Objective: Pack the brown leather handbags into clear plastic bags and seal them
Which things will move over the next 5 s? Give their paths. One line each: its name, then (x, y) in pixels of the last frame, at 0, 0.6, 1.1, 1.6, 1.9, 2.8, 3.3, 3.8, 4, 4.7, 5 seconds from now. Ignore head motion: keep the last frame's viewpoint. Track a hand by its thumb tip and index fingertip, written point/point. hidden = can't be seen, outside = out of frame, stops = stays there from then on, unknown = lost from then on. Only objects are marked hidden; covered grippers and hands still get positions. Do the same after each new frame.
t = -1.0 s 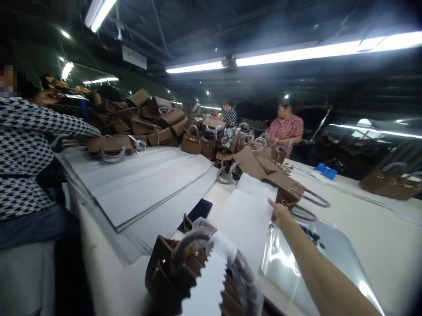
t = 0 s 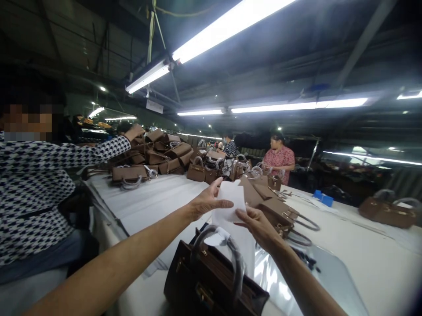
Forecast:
brown leather handbag: (214, 281) (214, 281) (214, 281) outside outside (225, 303) (242, 305) outside outside (251, 315) (247, 310)
white foam wrapping sheet: (231, 211) (226, 217) (224, 238) (214, 244) (214, 272) (194, 253) (260, 216) (281, 243) (282, 243) (294, 255) (273, 297)
left hand: (233, 205)/(225, 181) (236, 207)/(225, 201) (207, 266)/(207, 250) (222, 251)/(218, 237) (207, 301)/(205, 305) outside outside outside outside (327, 282)/(316, 280) outside
right hand: (239, 211)/(230, 210) (231, 222)/(228, 201) (236, 240)/(230, 239) (242, 251)/(238, 228) (237, 278)/(253, 247) (245, 249)/(245, 249) (269, 256)/(269, 264) (301, 300)/(294, 288) outside outside outside

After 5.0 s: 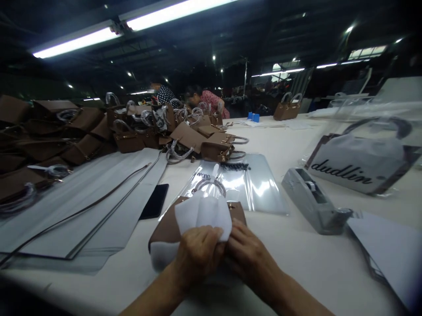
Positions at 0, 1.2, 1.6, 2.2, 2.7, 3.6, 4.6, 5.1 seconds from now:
brown leather handbag: (196, 233) (198, 236) (192, 238) (191, 234) (197, 241) (198, 240) (191, 256) (189, 236)
white foam wrapping sheet: (203, 218) (204, 231) (200, 234) (197, 229) (199, 233) (199, 233) (196, 245) (202, 222)
strip of clear tape: hidden hidden hidden (343, 208) (301, 246) (229, 282) hidden hidden
left hand: (221, 243)/(224, 238) (216, 277)/(228, 267) (205, 271)/(223, 272) (204, 266)/(222, 267) (207, 272)/(222, 269) (212, 284)/(223, 276) (175, 300)/(187, 289) (188, 203)/(197, 200)
right hand: (222, 254)/(218, 248) (246, 292)/(226, 277) (337, 209)/(334, 199) (346, 206)/(355, 212) (309, 245)/(305, 244) (237, 279)/(244, 278) (181, 220)/(189, 201) (199, 214)/(203, 210)

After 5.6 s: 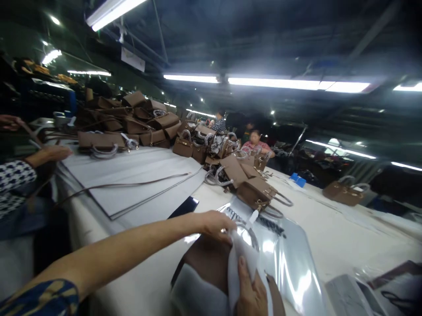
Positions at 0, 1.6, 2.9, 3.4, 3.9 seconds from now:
brown leather handbag: (223, 276) (241, 306) hidden hidden (239, 292)
white foam wrapping sheet: (243, 272) (243, 292) hidden hidden (233, 285)
strip of clear tape: hidden hidden outside outside (220, 280)
left hand: (230, 245)/(232, 239) (191, 282)/(201, 256) unknown
right hand: (240, 270)/(242, 256) (187, 300)/(188, 265) outside outside (209, 301)/(205, 290)

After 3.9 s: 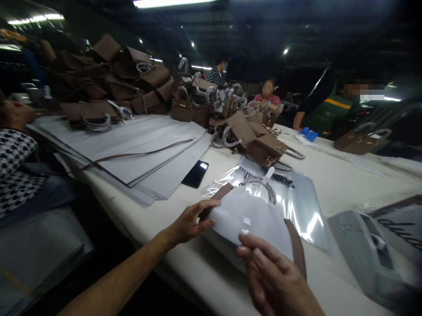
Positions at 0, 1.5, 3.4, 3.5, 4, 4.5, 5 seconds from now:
brown leather handbag: (254, 230) (248, 234) (244, 261) (246, 246) stops
white foam wrapping sheet: (251, 226) (246, 232) (253, 264) (255, 245) stops
clear plastic bag with logo: (287, 197) (287, 197) (287, 197) (287, 197) (269, 194) (260, 194) (268, 200)
left hand: (213, 223)/(219, 205) (210, 244)/(219, 232) (226, 212)/(228, 209) (224, 209)/(223, 201) (244, 198)/(245, 186) (231, 175)/(229, 178) (227, 180)/(225, 183)

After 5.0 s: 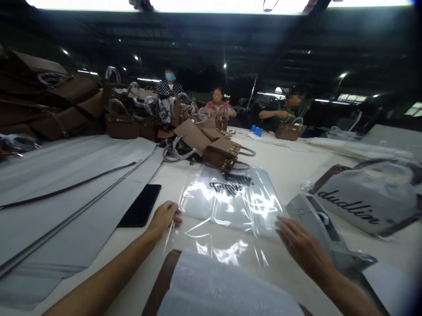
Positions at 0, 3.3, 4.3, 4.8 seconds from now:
clear plastic bag with logo: (228, 215) (256, 204) (260, 205) (251, 216)
white and brown cardboard sheet: (394, 288) outside outside hidden
left hand: (180, 205)/(178, 209) (245, 220)/(245, 220) (245, 218)/(243, 214) (249, 214)/(239, 218)
right hand: (282, 237)/(273, 229) (380, 282)/(388, 281) outside unknown

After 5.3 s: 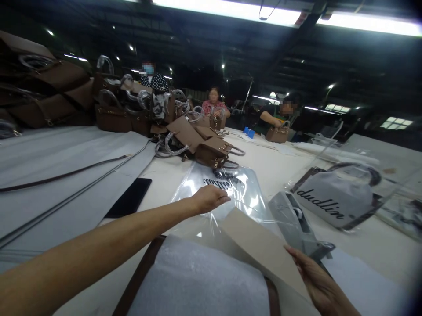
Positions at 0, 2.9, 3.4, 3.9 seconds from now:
clear plastic bag with logo: (221, 202) (227, 205) (225, 207) (225, 210)
white and brown cardboard sheet: (366, 285) hidden hidden outside
left hand: (230, 199)/(219, 205) (225, 211)/(224, 211) (215, 205)/(226, 211) (212, 209)/(221, 212)

